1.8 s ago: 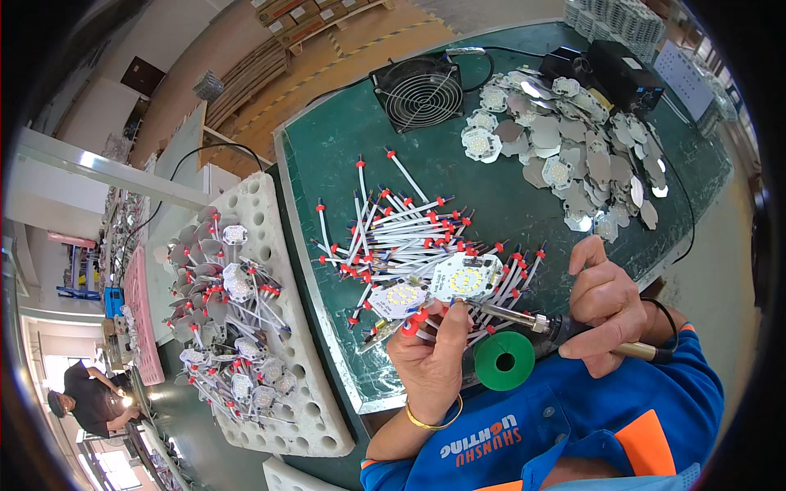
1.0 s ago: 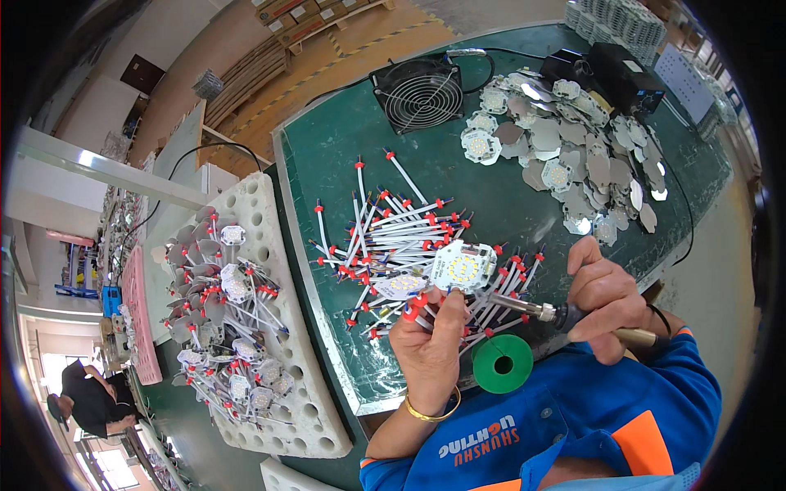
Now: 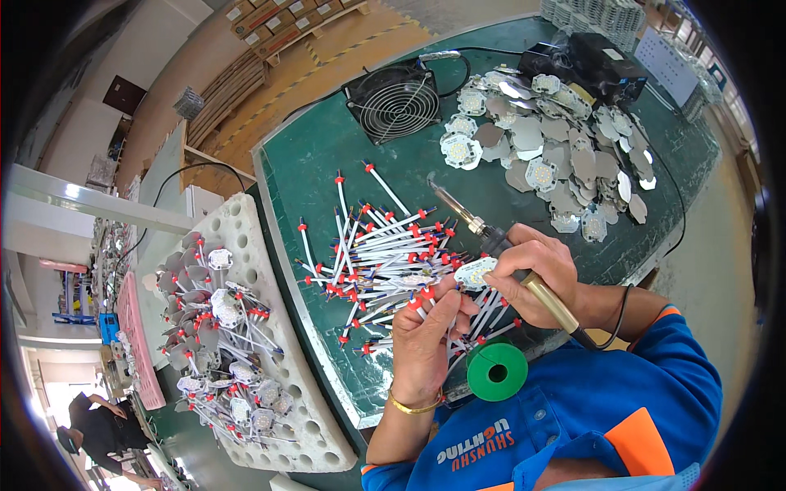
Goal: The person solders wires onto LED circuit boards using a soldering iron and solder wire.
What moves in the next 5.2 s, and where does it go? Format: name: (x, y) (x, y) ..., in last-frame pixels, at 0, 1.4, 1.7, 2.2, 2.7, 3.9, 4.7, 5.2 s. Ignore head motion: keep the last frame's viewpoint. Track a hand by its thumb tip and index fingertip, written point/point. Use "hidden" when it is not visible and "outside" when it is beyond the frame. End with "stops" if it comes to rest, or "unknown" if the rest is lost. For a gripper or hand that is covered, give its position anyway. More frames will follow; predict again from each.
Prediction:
soldering iron: (499, 243) (560, 349) (554, 343) (542, 334) (512, 270) (576, 201) (554, 214) (559, 197)
bunch of wired LED boards: (418, 301) (401, 341) (400, 340) (400, 326) (414, 307) (391, 281) (481, 260) (405, 243)
white LED board: (475, 273) (486, 320) (486, 317) (479, 306) (485, 300) hidden hidden hidden
white LED board: (565, 221) (565, 221) (565, 221) (565, 221) (565, 221) (563, 219) (549, 236) (549, 238)
left hand: (449, 296)/(456, 276) (453, 336)/(452, 317) (452, 334)/(451, 316) (449, 326)/(444, 306) (455, 312)/(459, 293) (393, 309)/(428, 294) (497, 285)/(486, 270) (428, 255)/(432, 246)
right hand: (492, 277)/(503, 271) (574, 358)/(567, 369) (569, 354)/(559, 366) (555, 348)/(545, 357) (512, 310)/(513, 299) (566, 237)/(569, 222) (555, 255)/(554, 233) (547, 246)/(562, 223)

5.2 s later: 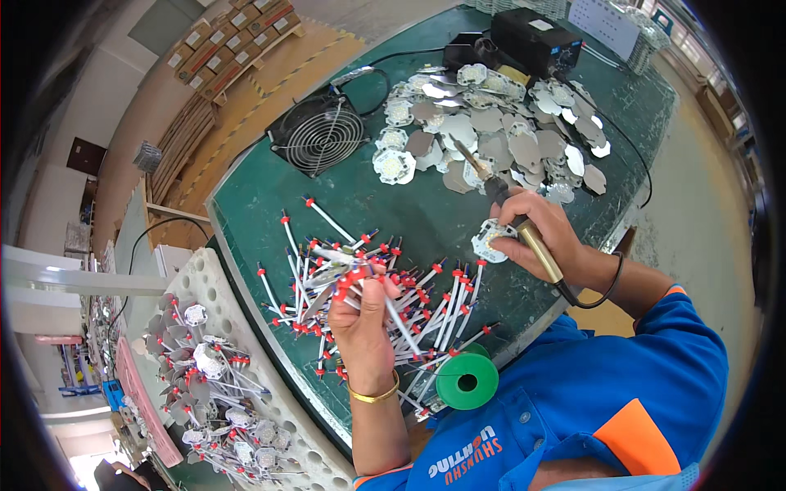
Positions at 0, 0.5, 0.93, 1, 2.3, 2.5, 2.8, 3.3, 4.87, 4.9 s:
soldering iron: (500, 193) (420, 202) (403, 218) (405, 215) (419, 217) (413, 223) (416, 227) (415, 233) (511, 353) (511, 352)
bunch of wired LED boards: (349, 275) (357, 291) (361, 289) (362, 287) (360, 297) (358, 303) (356, 303) (355, 306) (352, 368) (352, 367)
white LED board: (494, 241) (414, 260) (399, 267) (402, 264) (396, 263) (394, 269) (392, 272) (393, 278) (397, 334) (396, 332)
left hand: (373, 282)/(377, 271) (379, 287)/(383, 271) (384, 286)/(388, 271) (384, 285)/(389, 270) (405, 290)/(400, 277) (403, 294)/(399, 284) (402, 295)/(398, 285) (401, 296)/(399, 293) (406, 354)/(394, 349) (406, 352)/(395, 348)
right hand: (498, 245)/(507, 220) (433, 251)/(439, 224) (420, 258)/(419, 236) (422, 254)/(422, 232) (425, 265)/(434, 239) (422, 272)/(429, 248) (417, 275)/(429, 254) (417, 283)/(429, 261) (534, 366)/(521, 374) (533, 364)/(521, 371)

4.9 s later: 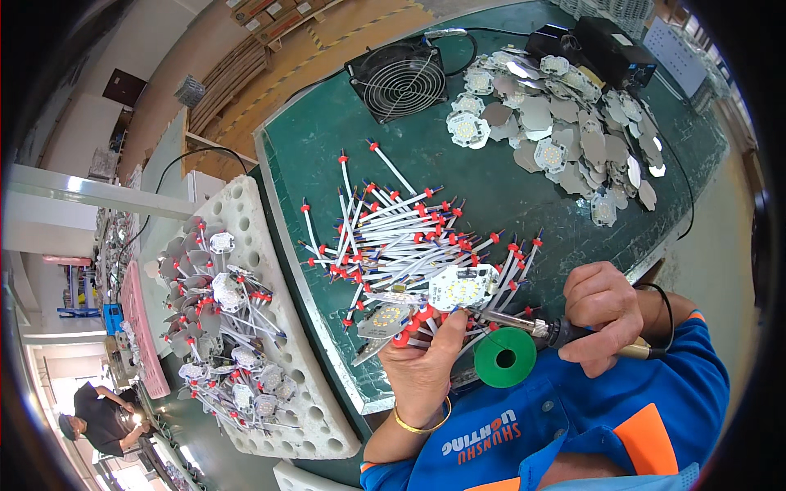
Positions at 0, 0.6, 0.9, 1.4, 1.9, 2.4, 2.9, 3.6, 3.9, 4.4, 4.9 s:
soldering iron: (560, 333) (563, 287) (499, 225) (520, 217) (518, 217) (551, 246) (588, 326) (570, 339) (565, 332) (529, 259) (506, 257)
bunch of wired LED boards: (395, 320) (409, 296) (427, 289) (427, 270) (429, 269) (403, 296) (410, 318) (411, 332) (413, 329) (424, 294) (445, 272)
white LED board: (463, 287) (466, 266) (485, 264) (495, 251) (495, 248) (487, 272) (497, 300) (501, 317) (499, 310) (500, 289) (502, 294)
left hand: (456, 314)/(445, 308) (458, 294)/(461, 281) (482, 288)/(473, 272) (463, 273)/(466, 251) (466, 271)/(468, 251) (460, 291)/(453, 271) (468, 318)/(460, 297) (465, 339)/(459, 315) (467, 332)/(457, 310) (472, 298)/(470, 284) (478, 285)/(484, 280)
right hand: (576, 349)/(566, 354) (576, 299)/(569, 305) (509, 268)/(510, 250) (513, 254)/(527, 248) (506, 253)/(524, 248) (536, 291)/(551, 274) (594, 347)/(589, 347) (583, 359)/(575, 360) (579, 346)/(568, 351) (537, 300)/(533, 283) (510, 290)/(522, 277)

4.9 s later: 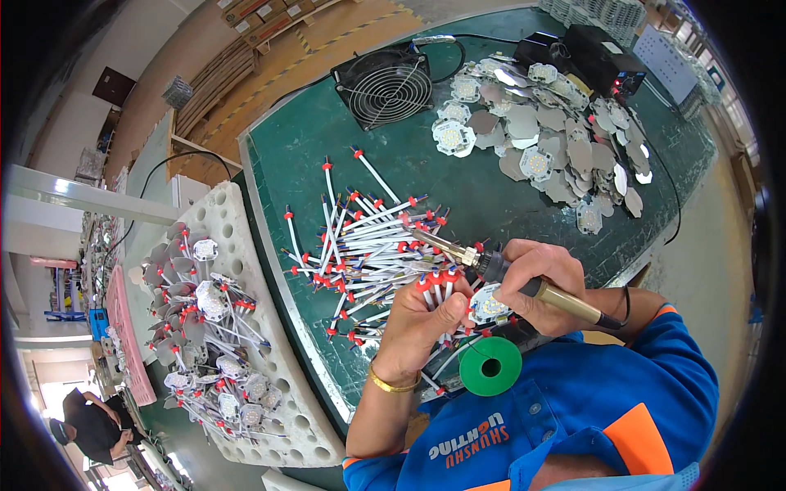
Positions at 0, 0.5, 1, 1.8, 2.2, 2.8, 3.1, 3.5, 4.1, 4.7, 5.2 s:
soldering iron: (494, 266) (544, 163) (543, 153) (542, 165) (506, 176) (507, 176) (508, 178) (502, 224) (496, 192) (479, 203) (478, 207)
bunch of wired LED boards: (431, 281) (413, 271) (453, 246) (424, 253) (406, 248) (427, 247) (429, 249) (426, 246) (414, 269) (404, 283) (405, 283)
white LED board: (536, 163) (536, 170) (536, 177) (534, 203) (498, 225) (492, 223) (494, 222) (486, 248) (486, 241) (476, 247) (479, 251)
left hand: (465, 294)/(471, 289) (391, 305)/(443, 269) (476, 274)/(474, 261) (447, 268)/(448, 239) (428, 268)/(434, 237) (459, 269)/(463, 243) (464, 271)/(466, 248) (468, 263)/(461, 255) (465, 270)/(454, 250) (464, 273)/(449, 257) (467, 275)/(450, 259)
right hand: (497, 300)/(509, 288) (530, 199)/(537, 185) (539, 180)/(541, 162) (535, 207)/(548, 188) (508, 224)/(517, 203) (504, 223)/(517, 204) (506, 223)/(518, 208) (509, 266)/(510, 253) (502, 239)/(509, 219) (496, 249)/(496, 235) (498, 253)/(498, 239)

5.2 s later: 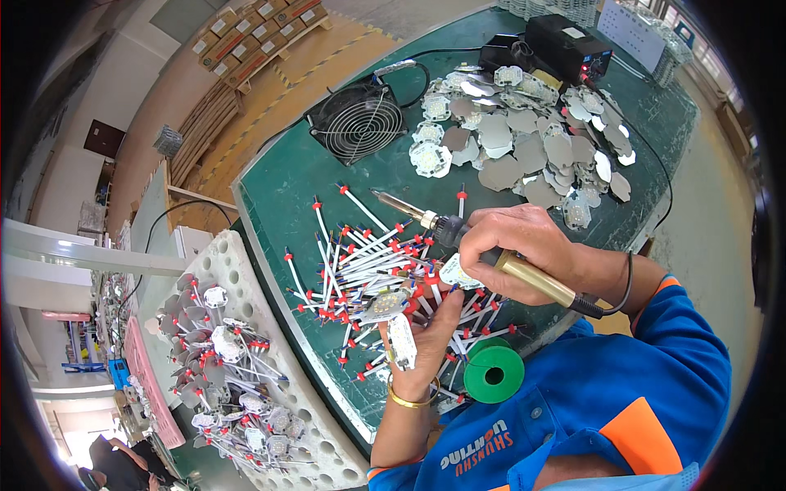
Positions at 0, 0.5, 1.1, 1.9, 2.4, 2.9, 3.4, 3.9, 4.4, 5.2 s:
soldering iron: (451, 232) (456, 231) (489, 272) (461, 260) (458, 265) (568, 332) (559, 356) (553, 348) (542, 324) (471, 253)
bunch of wired LED boards: (399, 309) (399, 313) (402, 353) (396, 346) (395, 340) (388, 369) (386, 372) (385, 367) (392, 327) (397, 302)
white LED board: (461, 271) (458, 281) (466, 314) (449, 307) (448, 310) (456, 333) (460, 336) (459, 332) (442, 301) (460, 283)
left hand: (457, 293)/(439, 281) (452, 305)/(441, 293) (459, 341)/(445, 329) (458, 328)/(434, 305) (458, 331)/(443, 312) (458, 355)/(432, 327) (460, 360)/(430, 334) (461, 355)/(434, 326) (446, 327)/(437, 303) (451, 308)/(439, 285)
right hand: (478, 271)/(473, 260) (478, 283)/(475, 264) (493, 332)/(501, 310) (474, 311)/(476, 295) (473, 319)/(472, 296) (594, 373)/(579, 350) (581, 362)/(575, 378) (576, 351)/(567, 369) (559, 316)/(553, 332) (479, 282)/(480, 278)

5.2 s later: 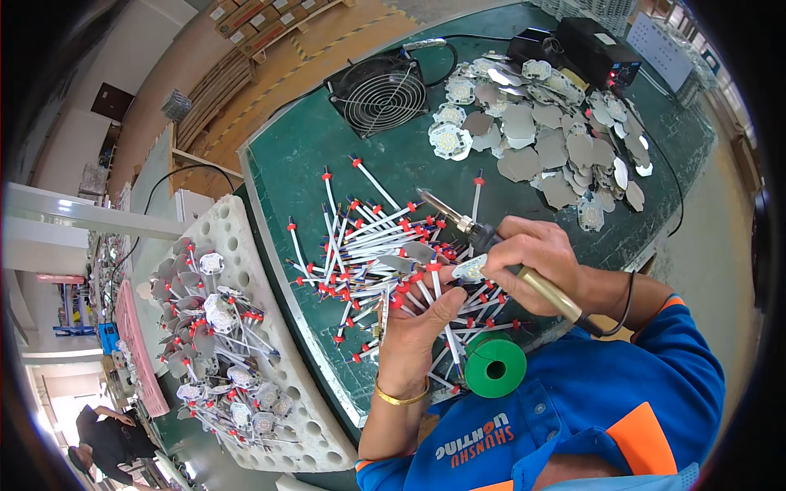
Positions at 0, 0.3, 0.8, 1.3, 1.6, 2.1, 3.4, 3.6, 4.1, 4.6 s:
soldering iron: (486, 239) (493, 243) (503, 250) (503, 253) (501, 260) (572, 324) (558, 328) (532, 296) (492, 265) (494, 272)
bunch of wired LED boards: (404, 282) (412, 288) (414, 304) (412, 307) (407, 312) (406, 365) (404, 343) (404, 333) (419, 302) (422, 278)
white LED board: (472, 269) (475, 270) (480, 276) (480, 278) (477, 285) (489, 335) (481, 324) (483, 314) (481, 302) (482, 309)
left hand: (460, 294)/(449, 269) (463, 291)/(452, 271) (465, 294)/(455, 275) (463, 290)/(455, 275) (454, 293)/(448, 282) (466, 342)/(455, 335) (452, 330)/(443, 317) (461, 323)/(454, 306) (460, 304)/(459, 288) (452, 287)/(464, 272)
right hand: (491, 271)/(494, 265) (492, 276)/(502, 271) (491, 284)/(510, 279) (489, 286)/(508, 282) (489, 294)/(508, 289) (582, 365)/(574, 341) (572, 335)/(561, 346) (538, 314)/(537, 315) (496, 295)/(499, 286) (503, 302)/(499, 299)

